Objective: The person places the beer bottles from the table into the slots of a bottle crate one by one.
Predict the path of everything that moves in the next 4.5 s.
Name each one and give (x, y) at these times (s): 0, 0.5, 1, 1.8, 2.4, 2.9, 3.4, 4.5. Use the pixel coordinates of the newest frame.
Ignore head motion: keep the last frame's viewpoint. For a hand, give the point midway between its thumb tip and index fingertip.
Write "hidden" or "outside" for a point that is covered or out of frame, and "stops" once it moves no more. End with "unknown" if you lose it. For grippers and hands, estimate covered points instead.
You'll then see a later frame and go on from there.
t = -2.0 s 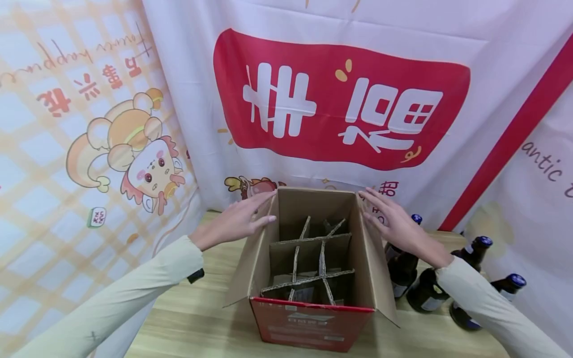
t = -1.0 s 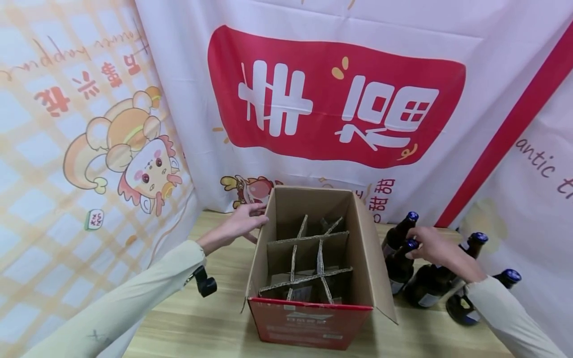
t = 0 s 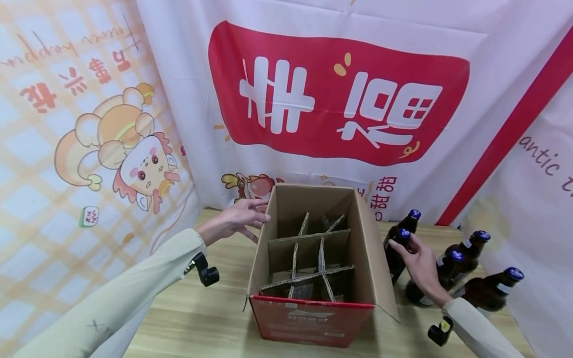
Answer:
brown beer bottle with blue cap: (395, 256) (401, 242) (407, 229) (397, 178) (344, 183) (315, 189) (301, 194) (291, 213)
right hand: (388, 237) (406, 223) (411, 200) (412, 141) (352, 145) (315, 152) (298, 158) (286, 196)

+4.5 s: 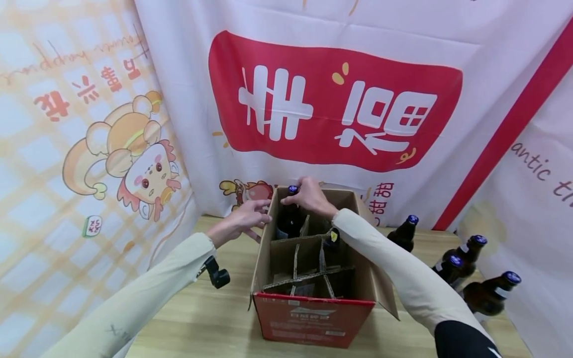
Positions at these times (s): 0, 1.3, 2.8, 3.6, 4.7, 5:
brown beer bottle with blue cap: (289, 217) (286, 228) stops
right hand: (284, 199) (297, 196) (391, 190) (404, 218) (392, 223) (396, 217)

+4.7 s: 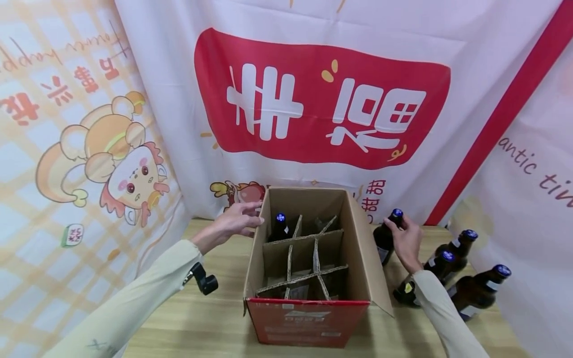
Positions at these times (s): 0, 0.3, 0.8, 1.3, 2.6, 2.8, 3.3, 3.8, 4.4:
brown beer bottle with blue cap: (385, 239) (388, 237) (394, 224) (398, 210) (351, 173) (336, 177) (317, 196) (313, 200) (310, 217)
right hand: (385, 220) (388, 214) (402, 196) (410, 175) (359, 134) (340, 139) (313, 162) (303, 169) (303, 196)

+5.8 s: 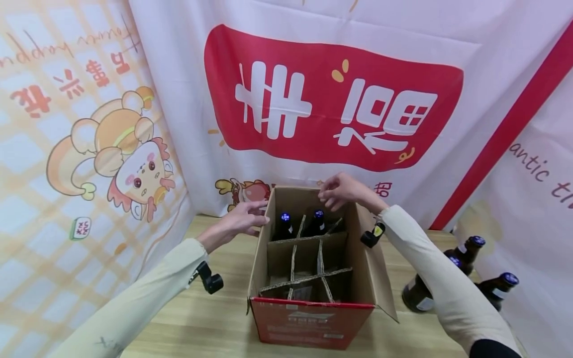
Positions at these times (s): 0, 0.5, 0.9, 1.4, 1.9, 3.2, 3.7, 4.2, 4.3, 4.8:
brown beer bottle with blue cap: (422, 292) (422, 292) (422, 292) (422, 292) (427, 283) (397, 250) (399, 240) (397, 221) (396, 213) (389, 186)
right hand: (317, 196) (338, 192) (356, 195) (401, 235) (433, 264) (399, 228) (403, 212) (401, 183) (402, 175) (398, 143)

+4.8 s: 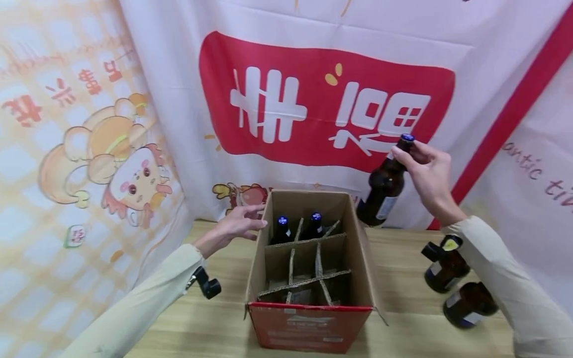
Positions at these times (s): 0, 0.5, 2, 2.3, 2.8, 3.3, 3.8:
brown beer bottle with blue cap: (384, 184) (366, 180) (285, 234) (283, 237) (279, 256) (278, 262) (278, 265)
right hand: (392, 144) (375, 136) (289, 191) (284, 193) (270, 221) (270, 233) (272, 243)

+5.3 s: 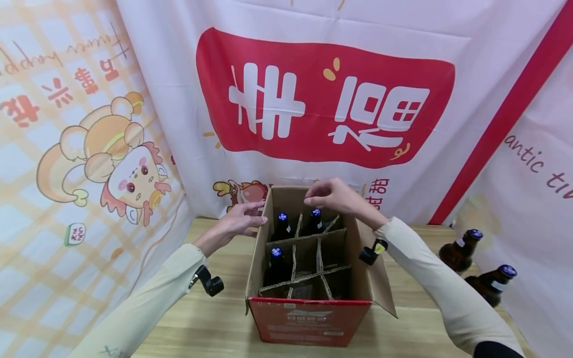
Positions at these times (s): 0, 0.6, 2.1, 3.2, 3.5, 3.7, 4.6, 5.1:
brown beer bottle with blue cap: (457, 255) (457, 255) (446, 261) (424, 247) (420, 248) (417, 250) (406, 213) (392, 196)
right hand: (301, 202) (344, 193) (453, 230) (430, 222) (427, 222) (425, 219) (417, 179) (407, 157)

